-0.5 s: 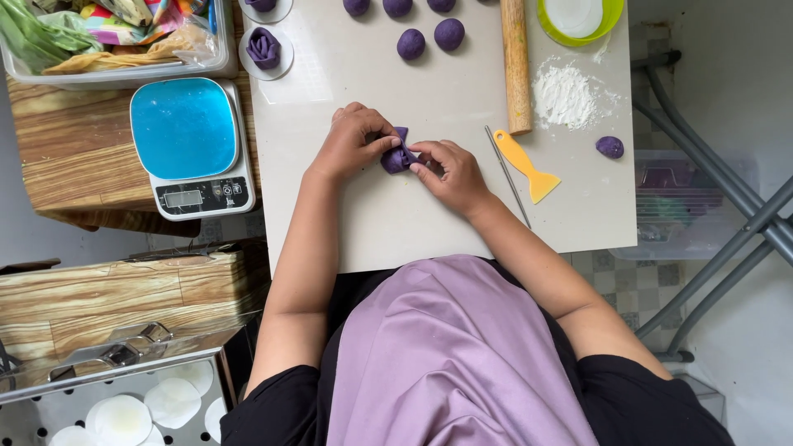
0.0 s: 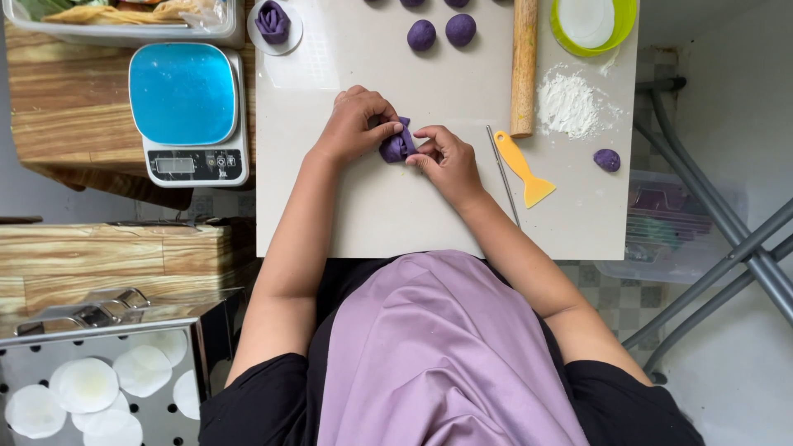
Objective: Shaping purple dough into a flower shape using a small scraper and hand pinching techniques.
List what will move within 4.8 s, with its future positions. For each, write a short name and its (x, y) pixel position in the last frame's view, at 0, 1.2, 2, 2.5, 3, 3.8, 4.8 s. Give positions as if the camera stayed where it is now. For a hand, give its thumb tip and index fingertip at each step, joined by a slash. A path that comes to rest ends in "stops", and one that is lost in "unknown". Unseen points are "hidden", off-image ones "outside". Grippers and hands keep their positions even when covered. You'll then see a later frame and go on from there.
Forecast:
left hand: (403, 125)/(396, 125) (383, 148)/(380, 145) (382, 125)/(383, 121) (391, 127)/(389, 126) (390, 126)/(387, 122) (388, 135)/(386, 117) (389, 135)/(387, 129)
right hand: (406, 158)/(417, 139) (398, 158)/(419, 155) (398, 125)/(404, 119) (398, 118)/(401, 119) (392, 121)/(399, 124) stops

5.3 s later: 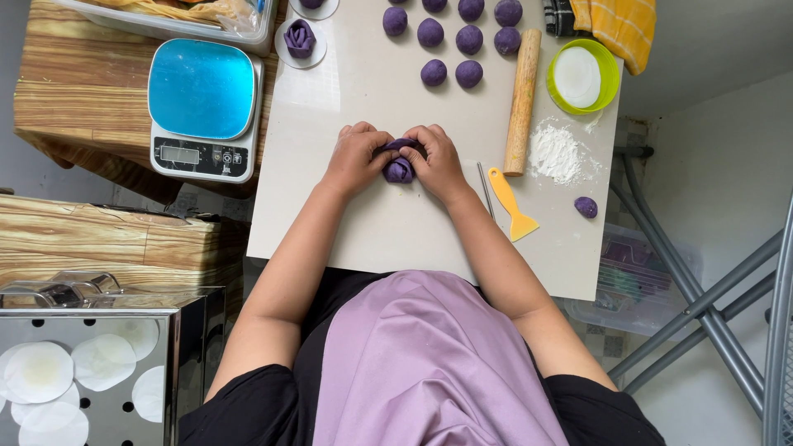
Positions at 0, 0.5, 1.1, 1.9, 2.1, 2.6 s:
left hand: (393, 153)/(393, 155) (393, 155)/(396, 158) (395, 147)/(397, 152) (392, 144)/(393, 144) (396, 149)/(395, 118) (401, 146)/(398, 145)

